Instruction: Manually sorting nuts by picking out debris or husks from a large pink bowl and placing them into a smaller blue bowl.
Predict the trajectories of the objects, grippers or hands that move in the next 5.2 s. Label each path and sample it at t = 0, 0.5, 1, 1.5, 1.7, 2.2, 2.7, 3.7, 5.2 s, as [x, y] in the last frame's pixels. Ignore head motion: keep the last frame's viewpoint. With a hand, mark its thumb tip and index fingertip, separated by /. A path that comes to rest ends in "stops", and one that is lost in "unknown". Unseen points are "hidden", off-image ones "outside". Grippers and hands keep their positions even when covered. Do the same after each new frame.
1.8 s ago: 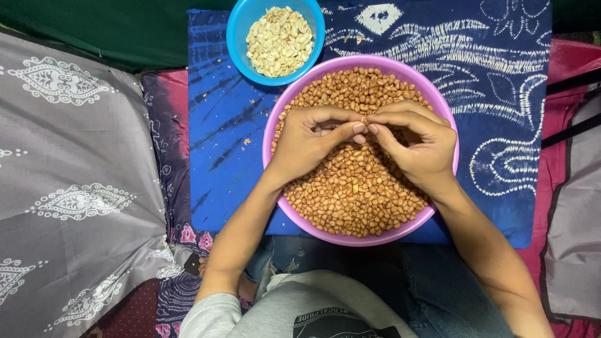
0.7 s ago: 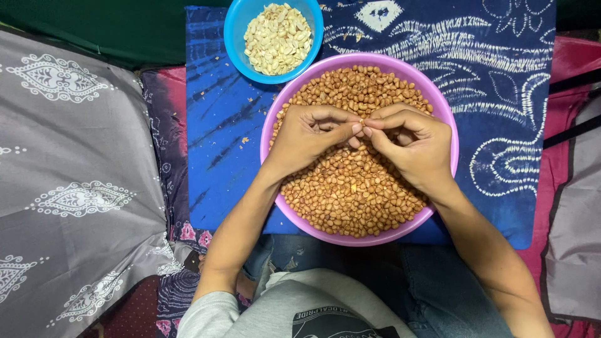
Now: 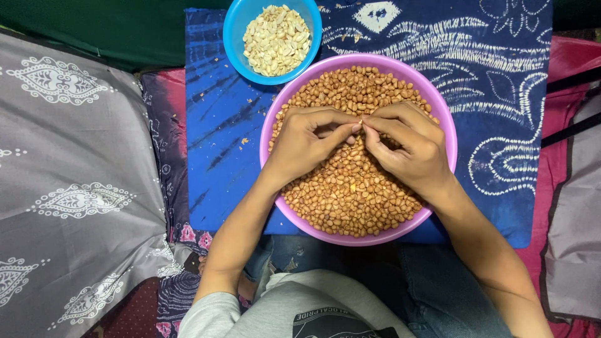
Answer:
left hand: [352, 128]/[360, 122] [353, 129]/[361, 125] [352, 132]/[361, 124] [353, 136]/[360, 133] [351, 136]/[359, 132] [353, 137]/[359, 132] [352, 130]/[356, 128] [348, 135]/[352, 135] [351, 137]/[354, 135]
right hand: [369, 123]/[366, 123] [370, 121]/[367, 121] [367, 131]/[366, 123] [369, 140]/[370, 131] [369, 138]/[371, 131] [364, 140]/[366, 132] [370, 125]/[376, 112] [368, 128]/[373, 117] [370, 133]/[366, 123]

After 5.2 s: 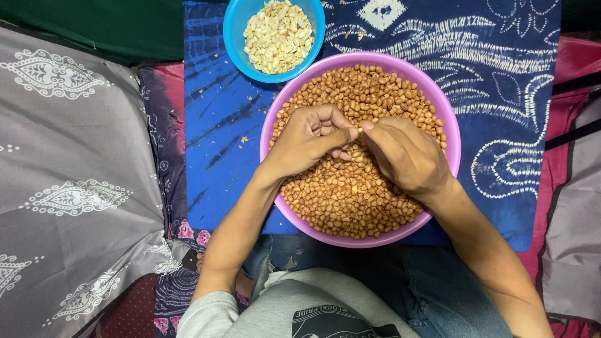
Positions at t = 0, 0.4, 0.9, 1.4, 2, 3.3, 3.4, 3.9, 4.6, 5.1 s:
partly peeled peanut: [360, 131] [362, 127] [367, 127] [368, 126] hidden [355, 119] [363, 112] [373, 109] [363, 119] [365, 119]
left hand: [351, 136]/[354, 134] [351, 131]/[357, 131] [357, 134]/[362, 130] [358, 130]/[362, 125] [339, 98]/[348, 107] [338, 109]/[337, 101] [357, 120]/[354, 98] [357, 122]/[364, 115] [354, 122]/[361, 116] [351, 118]/[363, 113]
right hand: [370, 132]/[367, 123] [370, 130]/[369, 121] [373, 132]/[373, 121] [376, 133]/[380, 113] [388, 113]/[381, 100] [363, 123]/[369, 116] [370, 118]/[377, 113] [377, 117]/[381, 110] [369, 124]/[369, 122] [369, 122]/[371, 119]

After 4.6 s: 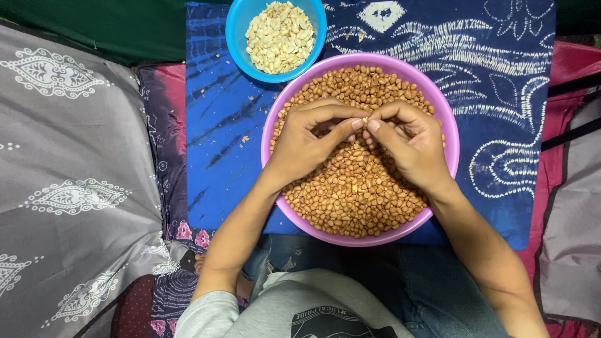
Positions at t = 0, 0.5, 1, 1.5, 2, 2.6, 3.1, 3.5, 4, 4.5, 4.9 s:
partly peeled peanut: [365, 120] [367, 120] [369, 121] [372, 122] [373, 123] [368, 115] [373, 128] [371, 140] stops
left hand: [357, 123]/[364, 116] [354, 119]/[366, 113] [359, 118]/[369, 119] [357, 118]/[372, 116] [357, 121]/[370, 116] [356, 113]/[367, 108] [359, 127]/[367, 118] [357, 133]/[369, 133] [362, 143]/[372, 141] stops
right hand: [371, 125]/[371, 123] [371, 123]/[373, 119] [374, 123]/[377, 114] [374, 127]/[378, 119] [377, 126]/[382, 113] [376, 131]/[383, 111] [374, 134]/[385, 125] [371, 145]/[388, 139] [374, 142]/[394, 124] [375, 138]/[385, 121] [380, 141]/[397, 121]

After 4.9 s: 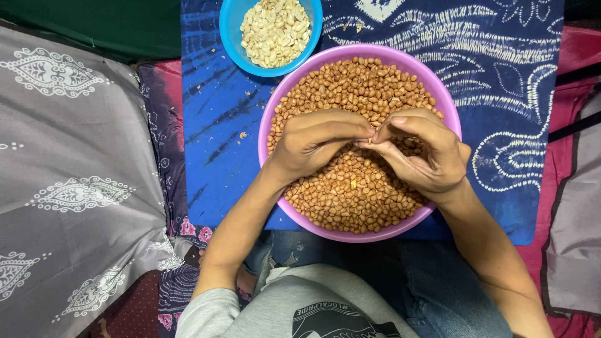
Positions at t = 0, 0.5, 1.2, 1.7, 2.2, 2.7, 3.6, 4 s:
left hand: [359, 137]/[367, 137] [350, 132]/[368, 128] [356, 144]/[368, 134] [350, 142]/[370, 132] [346, 142]/[363, 133] [350, 133]/[364, 128] [343, 130]/[362, 134] [343, 130]/[361, 133]
right hand: [378, 137]/[395, 116] [374, 133]/[383, 118] [375, 132]/[387, 124] [370, 133]/[386, 121] [368, 133]/[380, 123] [372, 128]/[380, 117] [370, 137]/[373, 132] [372, 136]/[373, 128]

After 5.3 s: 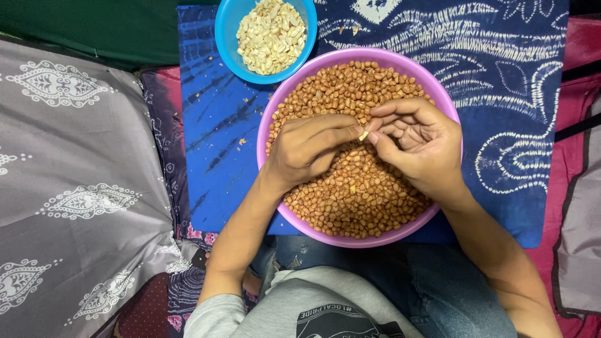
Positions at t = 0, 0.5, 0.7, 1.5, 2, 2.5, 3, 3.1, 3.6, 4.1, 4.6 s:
partly peeled peanut: [363, 135] [364, 137] [366, 136] [362, 120] [362, 122] [360, 126] [360, 127] [358, 129] [360, 128] [361, 129] [366, 125]
left hand: [340, 131]/[360, 136] [339, 139]/[360, 138] [341, 142]/[360, 137] [353, 128]/[364, 120] [353, 129]/[364, 121] [351, 130]/[361, 126] [351, 132]/[359, 128] [348, 133]/[356, 130] [348, 133]/[356, 127] [348, 134]/[356, 128] [343, 129]/[351, 125]
right hand: [373, 141]/[379, 112] [377, 139]/[382, 109] [377, 138]/[379, 107] [368, 125]/[385, 101] [369, 125]/[386, 101] [366, 133]/[382, 109] [365, 133]/[383, 108] [364, 137]/[380, 112] [364, 135]/[380, 111] [368, 134]/[385, 111] [374, 132]/[392, 107]

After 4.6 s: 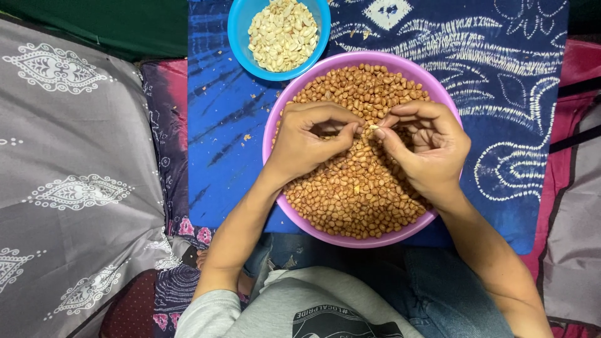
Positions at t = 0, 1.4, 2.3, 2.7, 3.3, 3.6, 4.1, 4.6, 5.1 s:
left hand: [352, 129]/[361, 125] [355, 134]/[366, 125] [354, 138]/[363, 135] [354, 138]/[355, 134] [326, 113]/[339, 104] [306, 105]/[316, 89] [312, 114]/[308, 65] [338, 118]/[334, 65] [356, 135]/[363, 128]
right hand: [381, 133]/[400, 110] [377, 138]/[380, 128] [376, 137]/[377, 124] [369, 136]/[371, 122] [352, 144]/[340, 132] [338, 97]/[329, 88] [333, 124]/[328, 110] [360, 120]/[355, 119] [377, 119]/[378, 118]

